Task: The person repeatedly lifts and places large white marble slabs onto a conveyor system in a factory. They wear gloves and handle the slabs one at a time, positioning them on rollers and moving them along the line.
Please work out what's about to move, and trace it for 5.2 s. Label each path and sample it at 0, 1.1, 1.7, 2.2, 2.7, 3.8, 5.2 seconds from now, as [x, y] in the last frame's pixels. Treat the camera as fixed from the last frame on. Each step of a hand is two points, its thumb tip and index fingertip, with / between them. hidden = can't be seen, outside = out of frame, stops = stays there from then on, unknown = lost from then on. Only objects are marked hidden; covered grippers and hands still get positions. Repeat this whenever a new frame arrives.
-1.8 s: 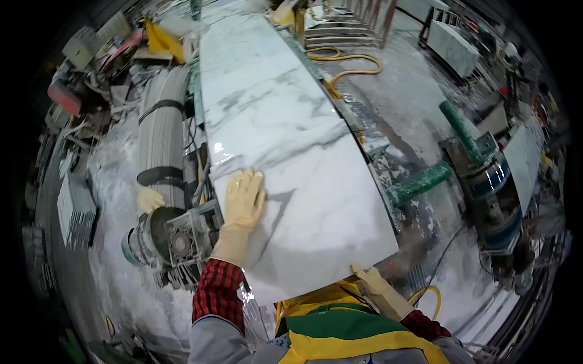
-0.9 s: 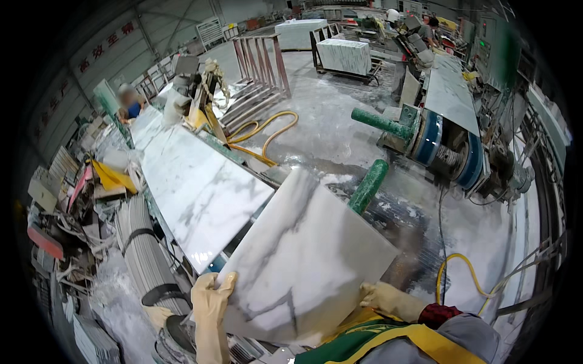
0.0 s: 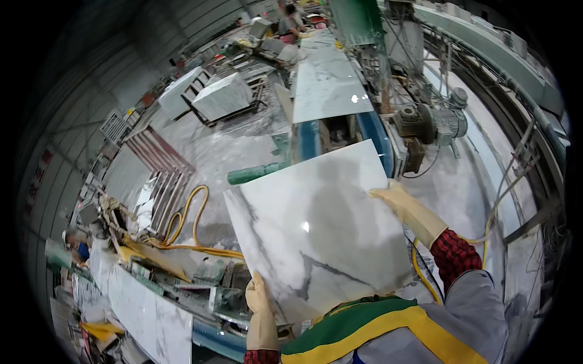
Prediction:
white marble slab with bold zigzag vein: [314, 227] [322, 141] [323, 127] [322, 121] [322, 120] [308, 96] [331, 114]
left hand: [254, 272]/[265, 275] [292, 183]/[297, 192] [291, 173]/[294, 179] [295, 169]/[295, 175] [297, 167]/[297, 172] [319, 147]/[313, 137] [307, 190]/[309, 195]
right hand: [370, 193]/[374, 187] [407, 203]/[404, 213] [396, 181]/[411, 190] [395, 171]/[404, 184] [398, 175]/[409, 188] [360, 130]/[361, 115] [301, 183]/[293, 172]

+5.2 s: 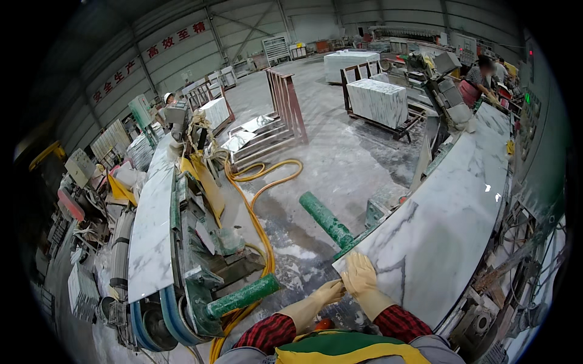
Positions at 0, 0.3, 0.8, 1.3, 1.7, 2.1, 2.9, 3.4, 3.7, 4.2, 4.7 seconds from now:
white marble slab with bold zigzag vein: [426, 258] [429, 258] [403, 269] [379, 267] stops
left hand: [343, 282]/[344, 282] [318, 286]/[319, 286] [255, 322]/[257, 321] [220, 350]/[223, 345] [192, 361]/[196, 356] [172, 363]/[175, 361] [148, 320]/[141, 310] [150, 303]/[143, 293] [149, 304]/[144, 296] stops
right hand: [344, 273]/[349, 256] [364, 299]/[365, 283] [401, 322]/[399, 306] [424, 312]/[427, 297] [262, 337]/[253, 323] [186, 307]/[180, 294] [175, 294]/[171, 282] [181, 292]/[178, 280] [178, 293]/[174, 281] [183, 293]/[180, 281] [183, 281]/[181, 268]

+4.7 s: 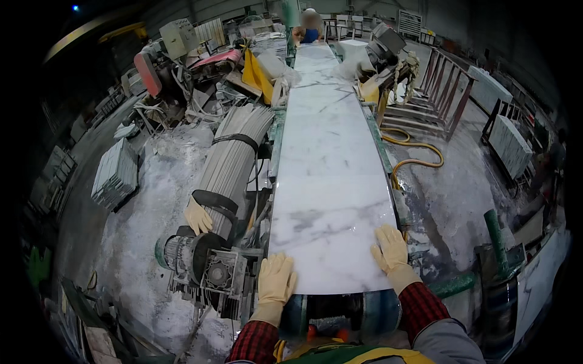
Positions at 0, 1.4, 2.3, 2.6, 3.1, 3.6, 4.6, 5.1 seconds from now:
left hand: [294, 275]/[290, 259] [292, 281]/[288, 267] [291, 286]/[288, 273] [291, 288]/[288, 275] [292, 289]/[291, 269] [301, 269]/[299, 251] [299, 279]/[295, 261] [293, 312]/[293, 295]
right hand: [373, 248]/[378, 231] [377, 250]/[380, 235] [377, 254]/[381, 239] [377, 255]/[381, 241] [375, 258]/[379, 244] [375, 262]/[380, 247] [378, 266]/[382, 253] [374, 273]/[380, 259]

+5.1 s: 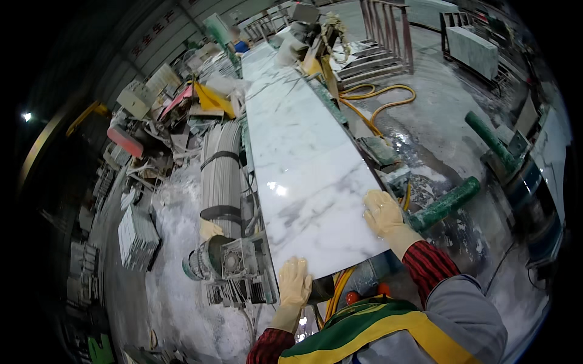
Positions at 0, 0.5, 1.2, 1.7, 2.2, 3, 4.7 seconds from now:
white marble slab with blotchy grey veins: [321, 212] [321, 212] [321, 212] [321, 212] [321, 212] [321, 212] [337, 236]
left hand: [309, 277]/[303, 260] [310, 252]/[306, 238] [311, 252]/[309, 236] [306, 232]/[304, 216] [308, 233]/[303, 218] [309, 237]/[305, 221] [322, 266]/[319, 250]
right hand: [366, 215]/[365, 199] [381, 246]/[381, 231] [387, 255]/[387, 240] [384, 258]/[385, 245] [385, 261]/[386, 247] [389, 264]/[388, 253] [379, 298]/[378, 301]

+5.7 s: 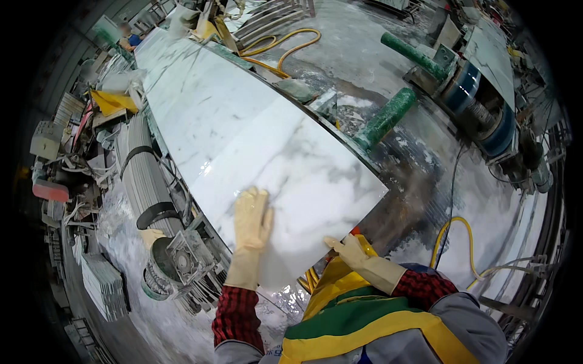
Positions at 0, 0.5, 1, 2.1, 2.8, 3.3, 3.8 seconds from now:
white marble slab with blotchy grey veins: [287, 187] [283, 187] [301, 182] [459, 145] [471, 121] [475, 112] [478, 106]
left hand: [270, 212]/[266, 192] [219, 149]/[204, 146] [208, 191]/[199, 199] [429, 106]/[419, 115] [442, 85]/[430, 89] [444, 80]/[433, 82] [447, 78]/[436, 82]
right hand: [324, 240]/[329, 244] [323, 243]/[331, 246] [351, 244]/[342, 233] [485, 165]/[482, 163] [503, 152]/[496, 155] [495, 160]/[491, 162] [503, 145]/[498, 149]

